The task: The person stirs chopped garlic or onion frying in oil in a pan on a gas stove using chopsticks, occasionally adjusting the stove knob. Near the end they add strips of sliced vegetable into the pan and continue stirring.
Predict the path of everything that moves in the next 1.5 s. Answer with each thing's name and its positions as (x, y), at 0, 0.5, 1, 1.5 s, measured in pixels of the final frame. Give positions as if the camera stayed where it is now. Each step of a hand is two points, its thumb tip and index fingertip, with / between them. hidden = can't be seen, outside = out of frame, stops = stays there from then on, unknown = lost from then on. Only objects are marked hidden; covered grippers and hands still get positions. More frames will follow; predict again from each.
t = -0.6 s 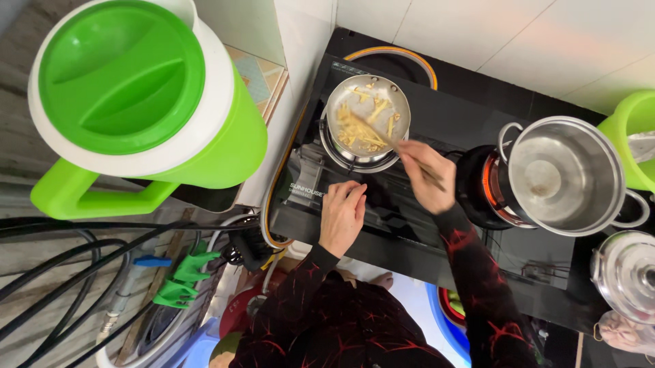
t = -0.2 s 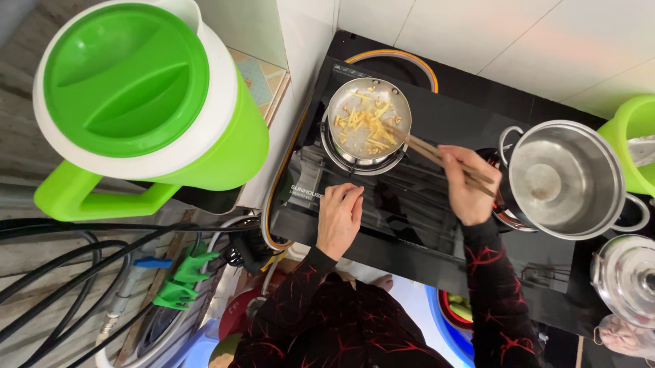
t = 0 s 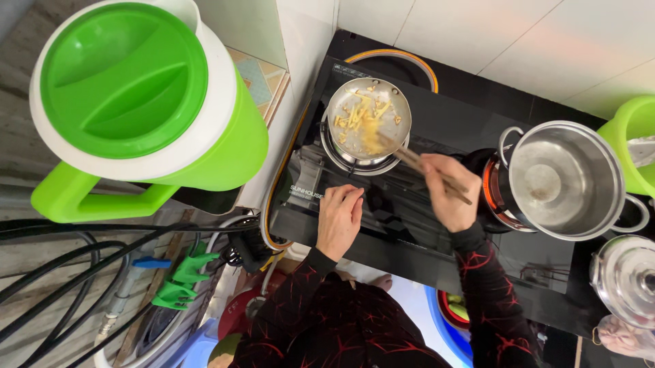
pair of wooden chopsticks: (422, 167) (421, 131) (424, 162) (395, 166)
right hand: (430, 166)/(428, 161) (427, 135)/(426, 127) (435, 162)/(429, 153) (406, 169)/(403, 164)

